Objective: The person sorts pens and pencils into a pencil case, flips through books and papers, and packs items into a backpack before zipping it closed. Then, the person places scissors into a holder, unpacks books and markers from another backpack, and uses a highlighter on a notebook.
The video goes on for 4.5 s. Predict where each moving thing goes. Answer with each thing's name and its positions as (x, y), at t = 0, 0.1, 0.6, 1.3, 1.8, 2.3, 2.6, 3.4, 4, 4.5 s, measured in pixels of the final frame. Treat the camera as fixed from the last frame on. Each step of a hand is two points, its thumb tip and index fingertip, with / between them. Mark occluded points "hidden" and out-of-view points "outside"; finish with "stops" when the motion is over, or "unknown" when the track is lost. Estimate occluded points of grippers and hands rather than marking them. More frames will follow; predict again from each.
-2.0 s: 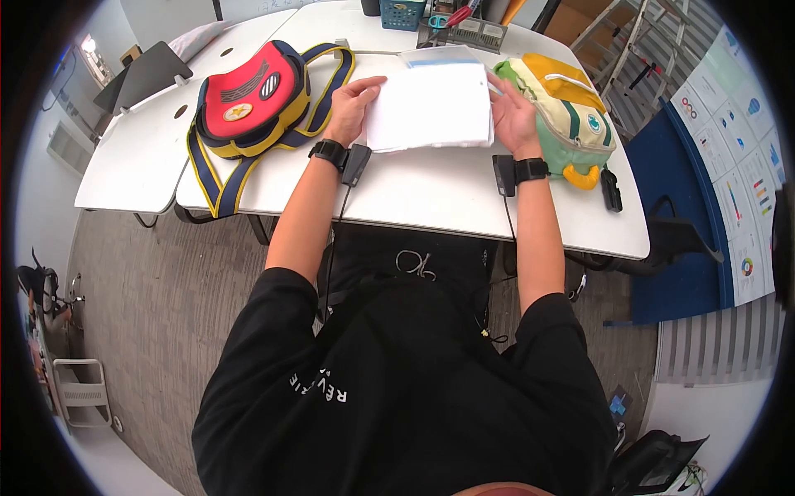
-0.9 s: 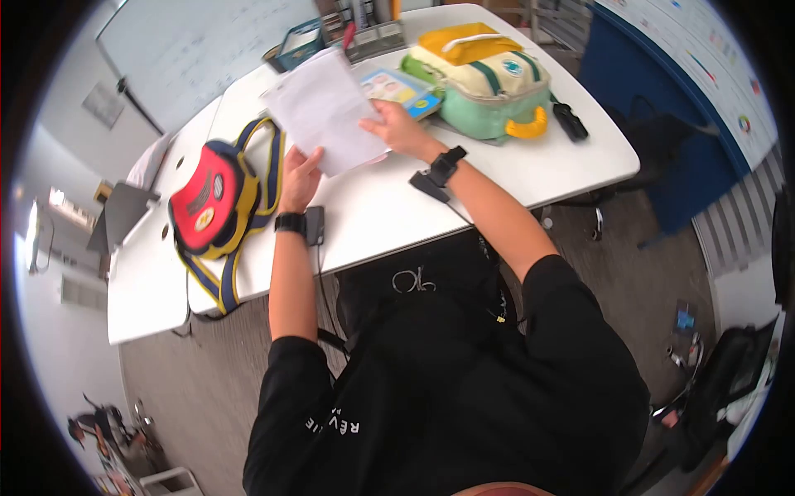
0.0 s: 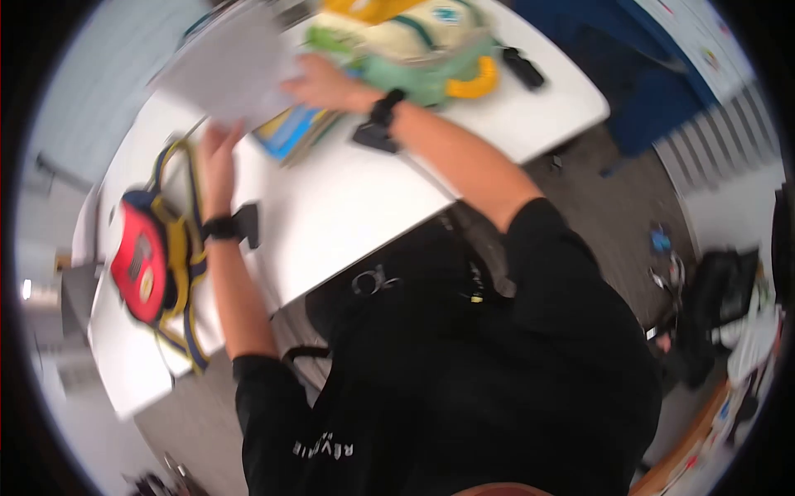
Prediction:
stack of white papers: (232, 64) (255, 65) (297, 47) (302, 33) (321, 49) (281, 58) (289, 57) (278, 23) (260, 87) (257, 97)
clear plastic zip folder: (264, 121) (264, 121) (264, 121) (269, 100) (270, 108) (259, 108) (245, 109) (203, 101) (166, 85) (165, 80)
left hand: (237, 124)/(234, 119) (240, 133)/(230, 111) (241, 143)/(240, 124) (261, 146)/(260, 133) (240, 148)/(244, 125) (243, 149)/(246, 120) (246, 138)/(250, 116) (220, 124)/(219, 115) (188, 125)/(186, 107) (202, 121)/(178, 96)
right hand: (279, 86)/(285, 79) (288, 72)/(296, 66) (330, 39)/(329, 31) (340, 28)/(349, 14) (339, 28)/(348, 18) (306, 36)/(311, 26) (309, 55)/(312, 42) (304, 45)/(303, 36) (290, 82)/(284, 65) (289, 89)/(282, 75)

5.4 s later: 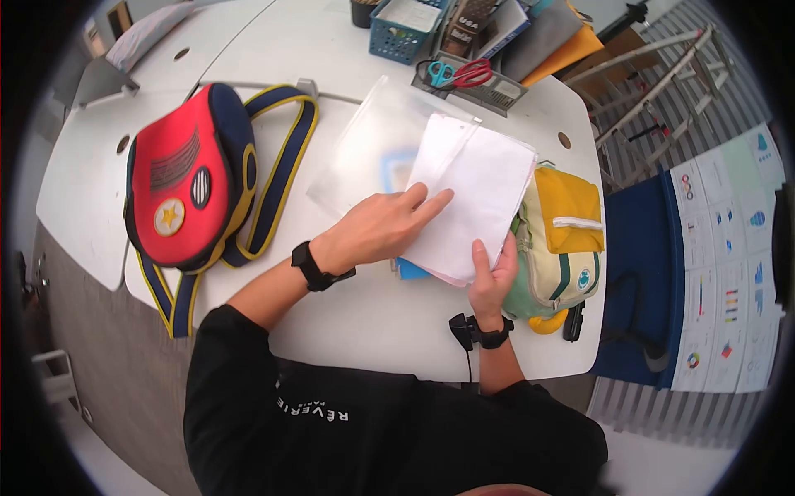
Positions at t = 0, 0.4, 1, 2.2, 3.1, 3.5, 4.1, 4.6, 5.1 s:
stack of white papers: (470, 198) (440, 187) (417, 204) (436, 204) (406, 217) (356, 188) (344, 182) (358, 200) (345, 217)
clear plastic zip folder: (385, 149) (398, 180) (425, 203) (441, 204) (406, 217) (366, 190) (354, 184) (364, 203) (349, 216)
stack of books with blue cover: (409, 254) (409, 254) (409, 254) (409, 254) (405, 229) (367, 202) (350, 195) (362, 209) (362, 235)
translucent teal pencil case: hidden hidden hidden hidden hidden (441, 216) (430, 205) (427, 185) (376, 204)
left hand: (409, 219)/(442, 187) (431, 256)/(467, 229) (439, 280)/(471, 266) (376, 214)/(367, 178) (396, 237)/(385, 210) (321, 197)/(326, 183) (309, 194)/(310, 176) (339, 203)/(332, 180) (319, 192)/(318, 169)
right hand: (477, 244)/(486, 220) (452, 259)/(463, 228) (444, 265)/(438, 247) (491, 219)/(520, 189) (442, 214)/(462, 171) (456, 184)/(457, 163) (425, 226)/(443, 181) (425, 202)/(442, 160) (396, 255)/(404, 193)

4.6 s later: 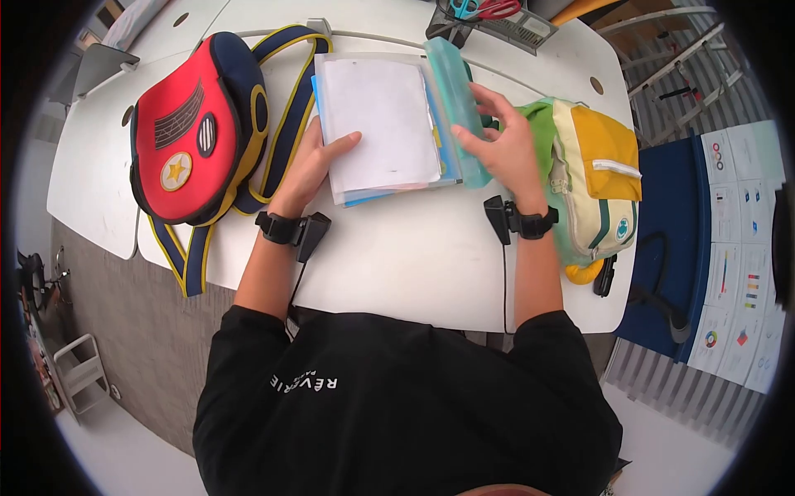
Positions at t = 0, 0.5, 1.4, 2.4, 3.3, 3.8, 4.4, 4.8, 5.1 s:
stack of white papers: (380, 124) (384, 158) stops
clear plastic zip folder: (388, 126) (390, 158) stops
stack of books with blue cover: (385, 139) (393, 173) stops
translucent teal pencil case: (457, 112) (401, 132) (369, 137) (392, 115) (385, 119) stops
bunch of pens and pencils: hidden (400, 129) (369, 136) (391, 115) (387, 122) stops
left hand: (359, 135)/(351, 113) (335, 123)/(334, 98) (369, 103)/(368, 75) (369, 133)/(375, 92) (371, 140)/(372, 97) (355, 94)/(351, 88) (356, 74)/(342, 80) stops
right hand: (456, 130)/(472, 88) (424, 189)/(432, 122) (423, 132)/(415, 126) (410, 137)/(401, 95) (417, 125)/(401, 105) (449, 92)/(447, 74) (421, 128)/(414, 104) (423, 135)/(417, 102) (422, 137)/(414, 110)

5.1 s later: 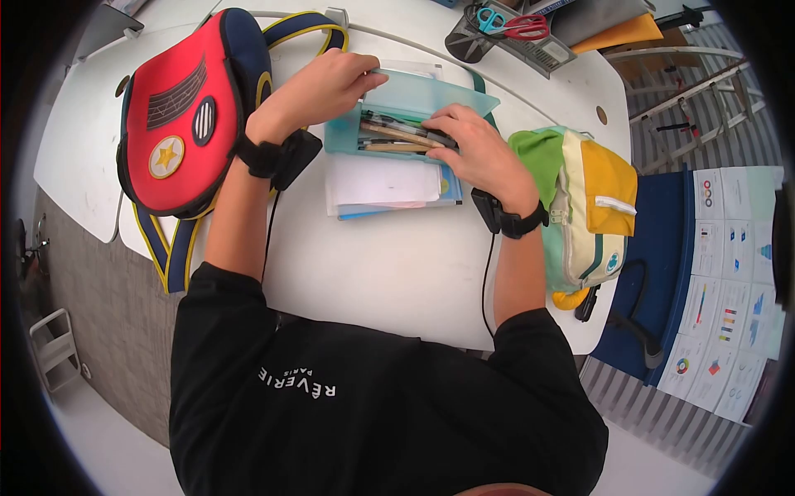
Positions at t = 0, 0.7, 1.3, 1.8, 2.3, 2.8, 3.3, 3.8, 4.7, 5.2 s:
translucent teal pencil case: (400, 126) (402, 129) (415, 121) (416, 119) (410, 116) (414, 117) (416, 117) (404, 121) stops
bunch of pens and pencils: (402, 134) (405, 139) (443, 137) (448, 145) (446, 149) (438, 147) (443, 128) (496, 111) (501, 98) (526, 94)
magenta pencil: hidden hidden hidden hidden hidden hidden hidden (514, 93) (475, 127) (526, 102)
gray pencil: hidden hidden hidden hidden hidden hidden hidden (521, 104) (522, 106) (538, 95)
left hand: (379, 77)/(364, 82) (386, 87)/(371, 84) (412, 143)/(426, 118) (392, 142)/(413, 131) (397, 143)/(410, 132) (394, 140)/(399, 137) (403, 128)/(405, 123) (496, 130)/(502, 128) (435, 88)/(469, 100) (516, 120)/(519, 125)
right hand: (434, 154)/(430, 125) (435, 156)/(432, 127) (491, 117)/(494, 97) (487, 108)/(484, 102) (484, 109)/(479, 104) (481, 107)/(478, 107) (481, 111)/(477, 103) (515, 92)/(501, 50) (492, 57)/(523, 27) (505, 71)/(504, 71)

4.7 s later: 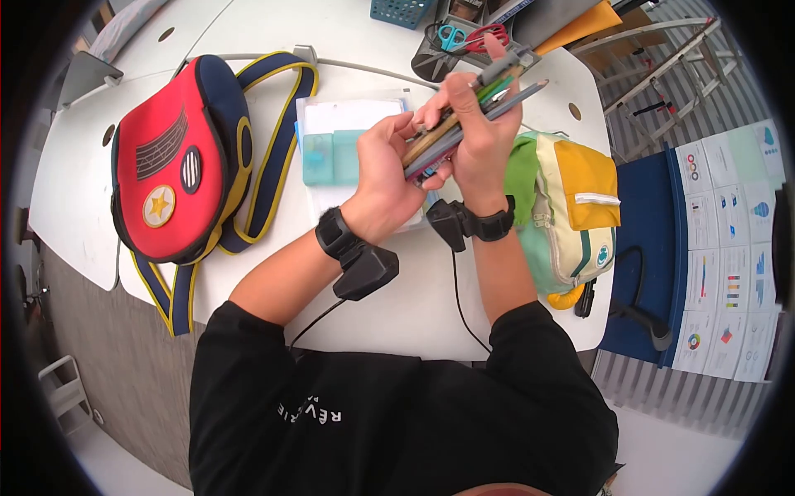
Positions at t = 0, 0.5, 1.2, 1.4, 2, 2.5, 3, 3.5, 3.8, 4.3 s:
bunch of pens and pencils: (460, 119) (478, 113) (404, 66) (404, 70) (399, 71) (398, 63) (419, 82) (398, 73) (408, 66) (401, 64)
magenta pencil: (442, 149) (487, 117) (463, 82) (518, 65) (505, 78) (502, 58) (485, 72) (539, 90) (536, 88) (514, 95)
gray pencil: (484, 122) (497, 108) (426, 58) (423, 78) (486, 90) (491, 62) (471, 72) (528, 93) (525, 89) (504, 94)
white pen with tan grip: hidden hidden hidden hidden (415, 77) (418, 71) (443, 95) (510, 90) (503, 86) (488, 88)
light green pencil: (482, 97) hidden hidden hidden (399, 46) (404, 39) (427, 67) (407, 62) (420, 57) (412, 47)
left hand: (400, 116)/(434, 123) (478, 136)/(484, 140) (437, 90)/(445, 96) (434, 98)/(435, 100) (425, 81)/(428, 95) (422, 86)/(431, 98) (441, 103)/(447, 107) (427, 86)/(435, 94) (433, 93)/(432, 102) (454, 130)/(427, 107)
right hand: (446, 80)/(475, 43) (462, 90)/(462, 90) (463, 70)/(452, 63) (515, 62)/(492, 50) (513, 63)/(491, 75) (502, 62)/(472, 72) (456, 70)/(447, 86) (553, 70)/(528, 65) (549, 67)/(520, 60) (535, 74)/(503, 62)

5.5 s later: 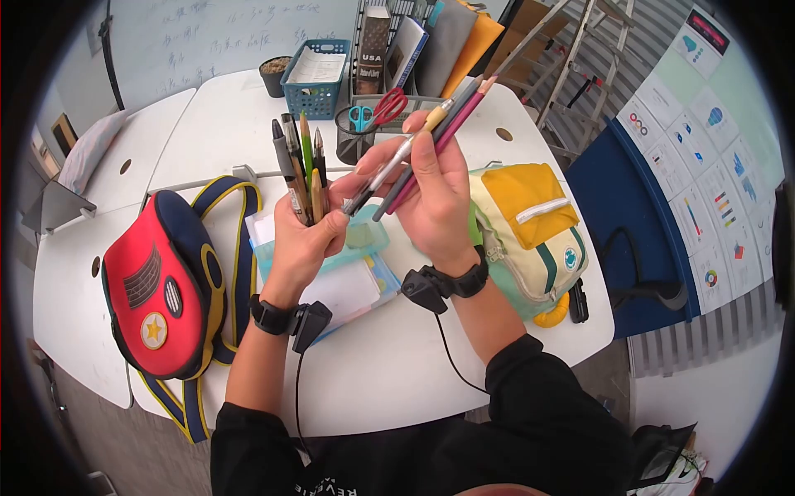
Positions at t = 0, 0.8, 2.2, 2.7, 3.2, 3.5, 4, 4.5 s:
bunch of pens and pencils: (304, 171) (283, 173) (315, 176) (315, 176) (305, 174) (307, 174) (310, 173) (316, 175)
magenta pencil: (441, 144) (372, 170) (365, 168) (413, 149) (404, 136) (379, 143) (417, 125) (378, 142)
gray pencil: (426, 149) (364, 180) (357, 173) (400, 156) hidden hidden hidden hidden
white pen with tan grip: (400, 156) (358, 172) (347, 177) (395, 157) (406, 154) (384, 162) (418, 150) (386, 158)
light green pencil: (307, 155) (287, 161) (329, 174) (351, 184) (340, 181) (340, 185) (392, 166) (372, 174)
left hand: (347, 209)/(338, 206) (307, 185)/(305, 193) (336, 188)/(339, 200) (342, 193)/(346, 205) (332, 186)/(339, 202) (332, 187)/(343, 198) (336, 191)/(346, 201) (341, 197)/(350, 208)
right hand: (429, 134)/(402, 125) (368, 149)/(344, 153) (346, 162)/(332, 156) (403, 131)/(388, 127) (370, 147)/(364, 152) (345, 160)/(341, 175) (396, 126)/(387, 140) (335, 173)/(341, 178)

